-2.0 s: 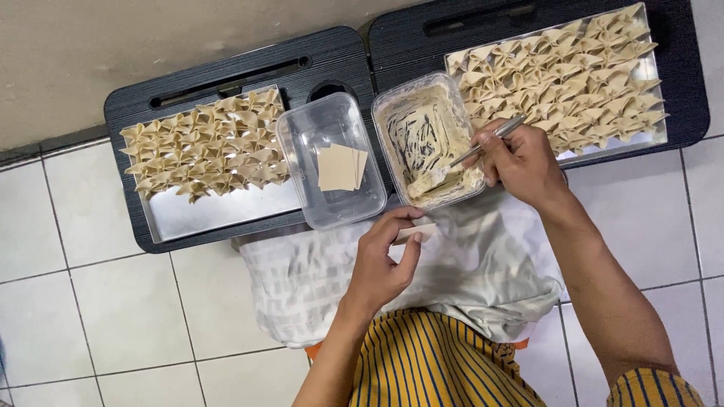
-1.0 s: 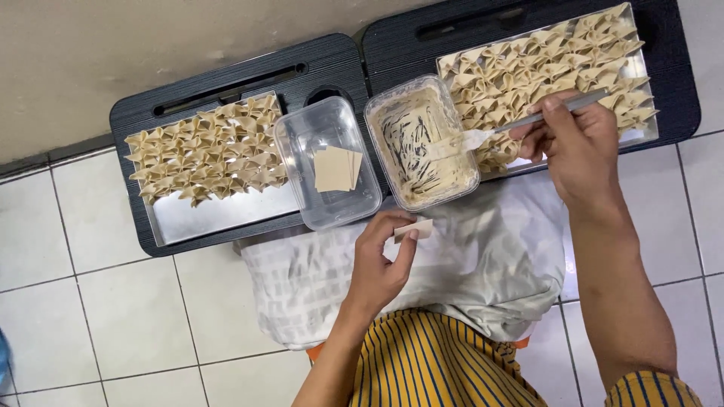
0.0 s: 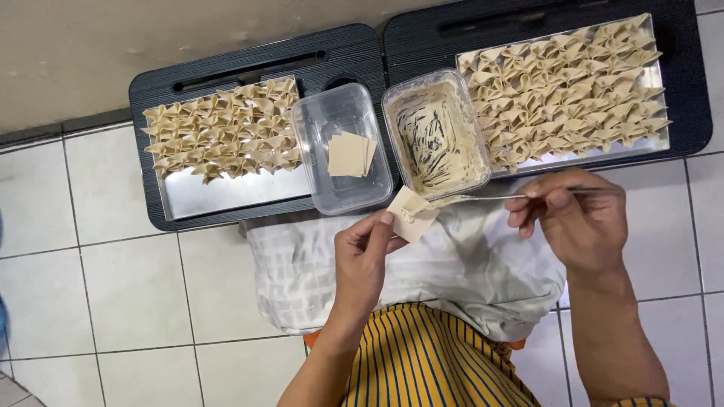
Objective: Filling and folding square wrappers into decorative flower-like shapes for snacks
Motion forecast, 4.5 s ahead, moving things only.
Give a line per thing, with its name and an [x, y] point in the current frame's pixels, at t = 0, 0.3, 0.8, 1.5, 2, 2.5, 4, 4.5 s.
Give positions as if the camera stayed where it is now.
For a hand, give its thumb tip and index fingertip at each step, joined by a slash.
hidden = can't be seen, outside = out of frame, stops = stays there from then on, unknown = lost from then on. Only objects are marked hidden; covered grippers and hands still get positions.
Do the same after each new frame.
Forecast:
metal fork: [520, 197] [509, 211] [499, 225] [502, 214] [490, 216] [497, 214] [508, 219] [554, 174]
square dough wrapper: [411, 214] [399, 211] [395, 200] [397, 205] [395, 215] [396, 216] [389, 201] [391, 206]
left hand: [389, 216]/[407, 205] [378, 215]/[403, 223] [383, 215]/[402, 207] [387, 221]/[395, 242] [373, 222]/[407, 217] [375, 222]/[405, 228] [379, 206]/[389, 235] [381, 211]/[402, 207]
right hand: [554, 195]/[531, 193] [541, 215]/[525, 209] [523, 238]/[503, 229] [517, 225]/[503, 212] [520, 224]/[503, 218] [531, 219]/[514, 210] [525, 233]/[515, 218] [568, 180]/[563, 169]

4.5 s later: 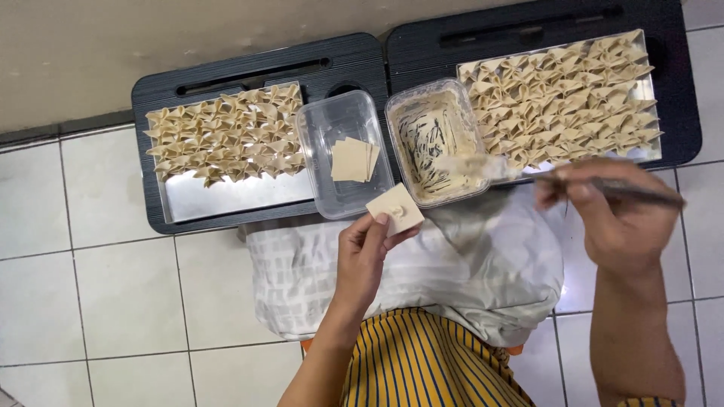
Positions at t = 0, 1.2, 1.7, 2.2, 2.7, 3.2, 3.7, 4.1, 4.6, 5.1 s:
metal fork: [554, 180] [467, 149] [471, 159] [476, 143] [513, 120] [528, 143] [512, 186] [510, 206] [499, 229] [490, 222]
square dough wrapper: [395, 210] [435, 219] [435, 220] [435, 220] [431, 219] [412, 206] [404, 209] [396, 206] [393, 204] [383, 199]
left hand: [385, 215]/[405, 212] [427, 223]/[442, 218] [427, 222]/[430, 246] [424, 224]/[439, 216] [423, 223]/[440, 223] [402, 208]/[424, 206] [392, 212]/[418, 218] [383, 212]/[407, 226] [383, 214]/[406, 207] [371, 210]/[395, 218]
right hand: [568, 186]/[563, 176] [466, 157]/[461, 160] [473, 161]/[464, 161] [478, 132]/[473, 143] [527, 104]/[512, 115] [550, 131]/[536, 134] [533, 185]/[515, 180] [527, 213]/[510, 205] [508, 239]/[493, 232] [510, 238]/[489, 219]

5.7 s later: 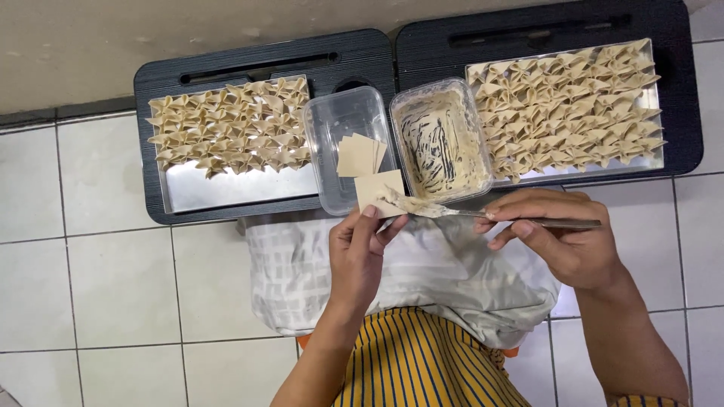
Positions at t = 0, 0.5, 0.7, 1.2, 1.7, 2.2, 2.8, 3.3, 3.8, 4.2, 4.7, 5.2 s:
metal fork: [491, 215] [501, 212] [499, 212] [493, 218] [492, 233] [500, 229] [505, 210] [487, 213] [498, 227] [531, 237] [497, 192] [490, 172]
left hand: [372, 209]/[389, 226] [372, 209]/[391, 217] [369, 207]/[395, 212] [376, 211]/[404, 211] [372, 211]/[395, 202] [367, 212]/[376, 248] [374, 204]/[392, 227] [381, 203]/[404, 207] [373, 204]/[392, 224] [375, 208]/[395, 223] [357, 207]/[383, 205] [353, 208]/[377, 214]
right hand: [512, 227]/[493, 214] [519, 220]/[502, 215] [511, 221]/[501, 221] [510, 230]/[497, 218] [504, 250]/[489, 231] [512, 244]/[496, 237] [518, 223]/[507, 211] [499, 226]/[484, 211] [515, 238]/[499, 222] [563, 250]/[539, 229] [505, 202]/[496, 191] [505, 162]/[504, 147]

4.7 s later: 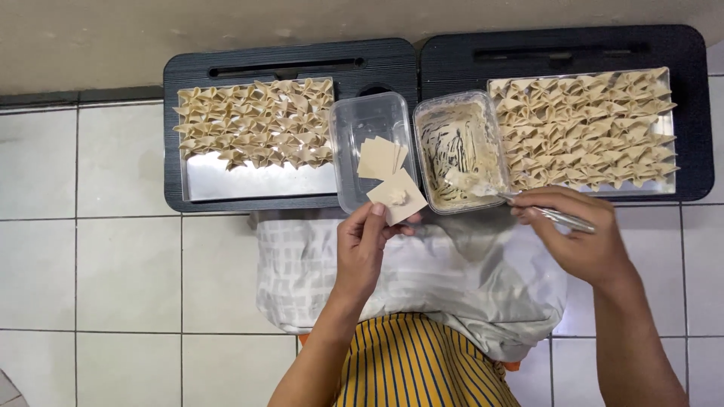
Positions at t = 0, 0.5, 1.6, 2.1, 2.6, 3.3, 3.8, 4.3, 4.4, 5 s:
metal fork: [518, 201] [507, 184] [500, 184] stops
square dough wrapper: [397, 197] [392, 202] [406, 213] [406, 212] [408, 220] [408, 225] [414, 224] [414, 234] stops
left hand: [379, 206]/[404, 207] [375, 206]/[397, 214] [387, 223]/[403, 217] [393, 222]/[410, 231] [413, 233]/[413, 212] [414, 228]/[414, 220] [420, 231]/[422, 223] [408, 235]/[416, 227] [409, 237]/[417, 229] [419, 240]/[419, 234]
right hand: [524, 212]/[515, 201] [522, 174]/[521, 160] [423, 226]/[424, 228] [418, 213]/[423, 214] [420, 215]/[427, 217] [417, 219]/[424, 222] [425, 216]/[433, 204] [425, 223]/[432, 206] [425, 223]/[431, 207] [423, 229]/[426, 217]

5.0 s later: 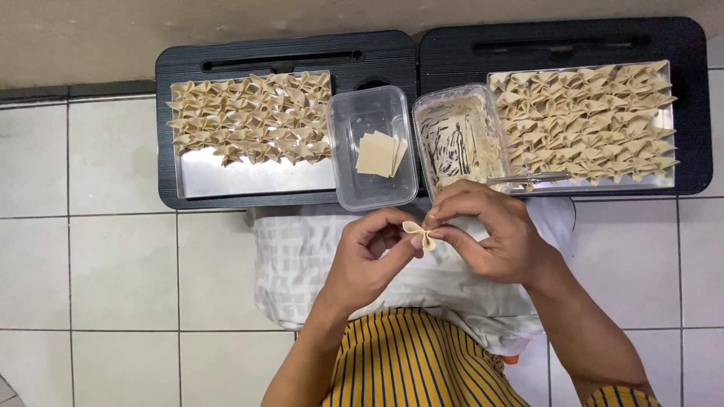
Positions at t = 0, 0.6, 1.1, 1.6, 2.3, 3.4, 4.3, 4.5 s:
square dough wrapper: [422, 234] [422, 220] [415, 208] [415, 209] [414, 208] [411, 224] [410, 231] [411, 231]
left hand: [423, 238]/[422, 232] [421, 231]/[420, 229] [403, 218]/[399, 214] [405, 217]/[402, 215] [405, 218]/[402, 217] [406, 235]/[403, 231] stops
right hand: [427, 227]/[430, 215] [429, 219]/[432, 204] [432, 222]/[448, 206] [430, 215]/[434, 214] [427, 211]/[425, 216] [415, 220]/[423, 220] [415, 228]/[432, 205] [418, 229]/[438, 202]

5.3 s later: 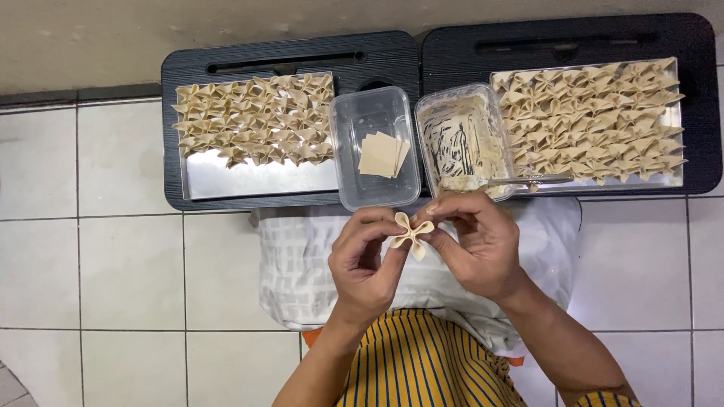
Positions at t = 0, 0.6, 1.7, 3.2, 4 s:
square dough wrapper: [411, 234] [410, 232] [392, 226] [374, 232] [374, 218]
left hand: [408, 234]/[405, 230] [407, 232]/[404, 228] [386, 227]/[388, 222] [373, 233]/[368, 228] [378, 239]/[347, 229]
right hand: [417, 231]/[428, 212] [414, 230]/[425, 215] [420, 239]/[411, 217] [379, 225]/[371, 226] [381, 215]/[376, 212]

